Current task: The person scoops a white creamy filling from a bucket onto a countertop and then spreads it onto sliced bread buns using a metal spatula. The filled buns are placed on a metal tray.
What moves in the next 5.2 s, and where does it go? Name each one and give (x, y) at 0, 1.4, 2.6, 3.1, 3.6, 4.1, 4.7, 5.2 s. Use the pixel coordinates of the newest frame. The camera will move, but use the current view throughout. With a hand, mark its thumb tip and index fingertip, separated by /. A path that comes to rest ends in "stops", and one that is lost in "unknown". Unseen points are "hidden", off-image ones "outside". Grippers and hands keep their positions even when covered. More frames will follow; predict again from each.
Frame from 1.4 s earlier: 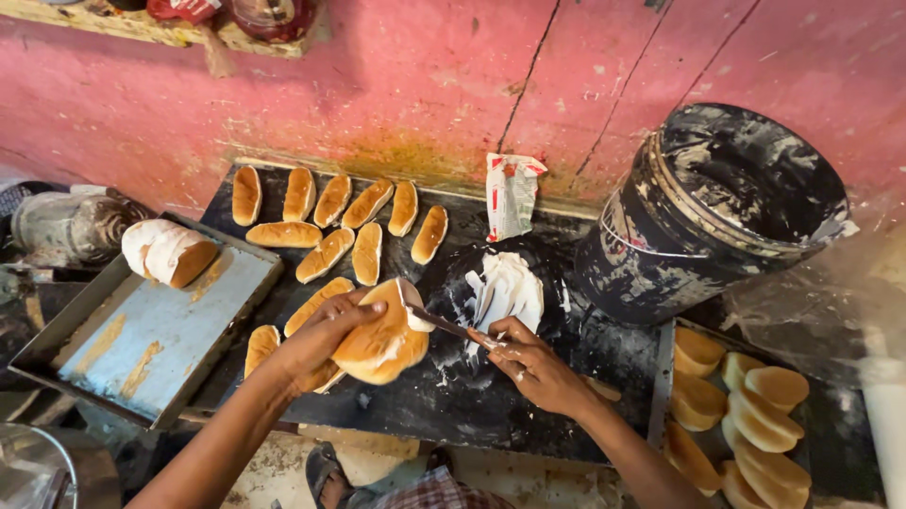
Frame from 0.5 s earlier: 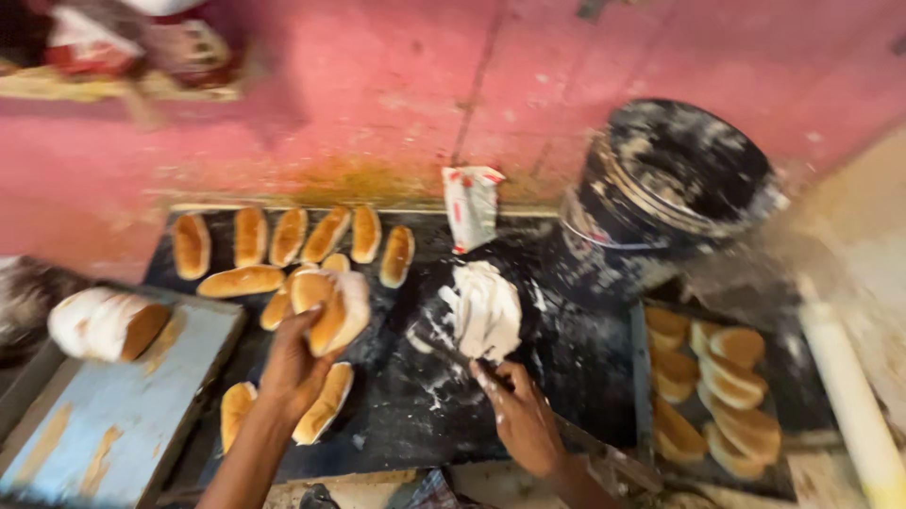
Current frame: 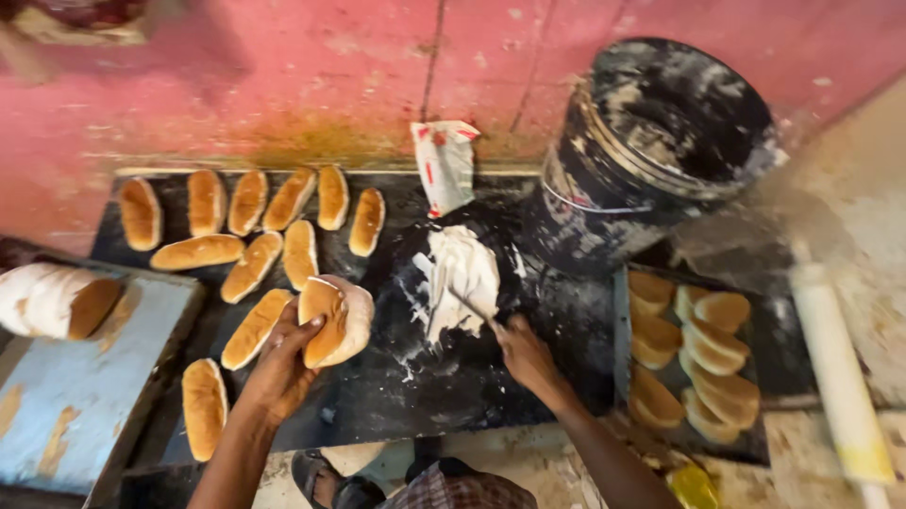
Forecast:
long metal spatula: (503, 331) (427, 325) (331, 325) (342, 327) (310, 329) (428, 383) (722, 503) outside
sliced bread bun: (334, 321) (312, 337) (117, 322) (108, 297) (131, 289) (99, 300) stops
sliced bread bun: (653, 397) (653, 397) (653, 397) (653, 397) (653, 397) (653, 397) (653, 397) (695, 421)
left hand: (315, 320)/(321, 294) (296, 321)/(314, 296) (110, 318)/(100, 317) (126, 306)/(87, 313) (146, 310)/(131, 323) (218, 327)/(194, 311) (635, 446)/(655, 424) (686, 436)/(697, 399)
right hand: (503, 343)/(491, 322) (431, 341)/(422, 333) (336, 339)/(326, 318) (335, 344)/(335, 315) (305, 339)/(308, 309) (421, 387)/(426, 358) (722, 485)/(716, 462) (770, 497)/(747, 485)

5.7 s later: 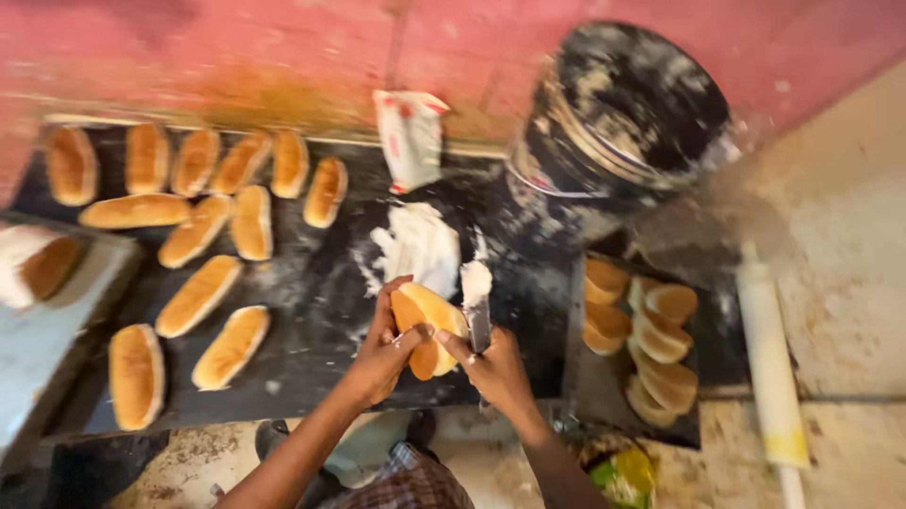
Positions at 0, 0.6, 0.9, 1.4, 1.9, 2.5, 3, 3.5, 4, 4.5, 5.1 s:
long metal spatula: (480, 332) (272, 338) (381, 371) (477, 344) (445, 355) (414, 385) (471, 297) (384, 348) (400, 369) (395, 330) (419, 339)
sliced bread bun: (429, 329) (242, 349) (221, 342) (214, 323) (273, 315) (283, 293) (271, 301) (280, 308) (274, 313) (284, 321) (276, 313)
left hand: (428, 332)/(414, 279) (196, 359)/(211, 324) (177, 347)/(187, 336) (176, 326)/(184, 302) (246, 315)/(259, 296) (253, 291)/(265, 276) (216, 299)/(250, 284) (235, 301)/(265, 281) (236, 312)/(250, 289) (248, 322)/(261, 296) (226, 301)/(258, 295)
right hand: (446, 333)/(451, 333) (229, 362)/(268, 299) (353, 343)/(375, 316) (465, 331)/(461, 304) (434, 349)/(428, 334) (395, 378)/(369, 341) (460, 293)/(459, 285) (356, 344)/(350, 330) (363, 368)/(320, 340) (358, 331)/(321, 307) (404, 348)/(401, 329)

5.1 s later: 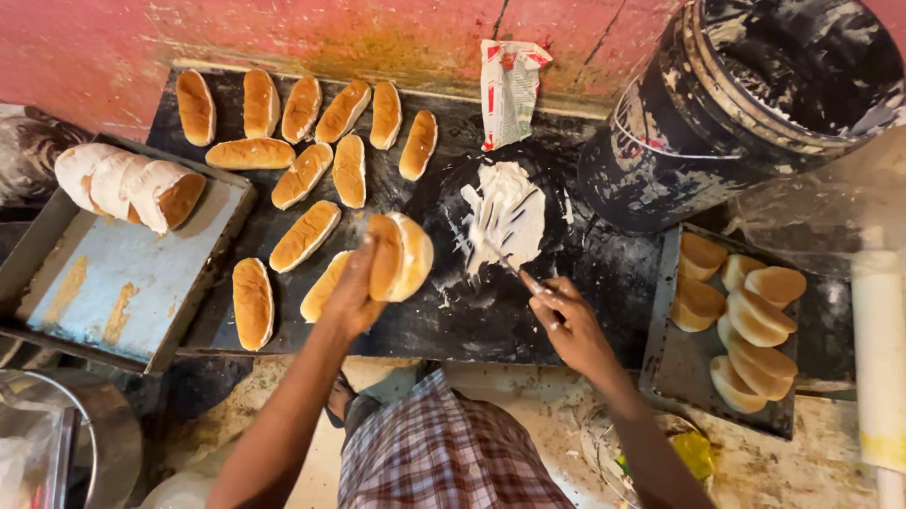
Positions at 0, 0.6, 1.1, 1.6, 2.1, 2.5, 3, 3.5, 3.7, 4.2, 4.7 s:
long metal spatula: (549, 300) (567, 310) (572, 299) (480, 281) (440, 262) (420, 244) (465, 273) (528, 323) (548, 296) (592, 282) (594, 285)
sliced bread bun: (396, 256) (387, 263) (389, 270) (384, 282) (288, 259) (297, 251) (344, 227) (404, 216) (428, 243) (441, 281) (450, 290)
left hand: (365, 236)/(388, 235) (370, 242)/(386, 243) (356, 245)/(384, 246) (363, 258)/(387, 252) (279, 241)/(320, 225) (291, 231)/(330, 224) (344, 195)/(365, 201) (398, 184)/(416, 196) (416, 213)/(430, 215) (446, 262)/(467, 241) (462, 267)/(464, 247)
right hand: (534, 306)/(529, 287) (557, 308)/(555, 290) (550, 286)/(544, 272) (471, 292)/(460, 271) (437, 273)/(425, 254) (407, 259)/(396, 232) (452, 286)/(443, 276) (512, 330)/(480, 292) (534, 303)/(518, 273) (594, 301)/(578, 280) (583, 299)/(549, 269)

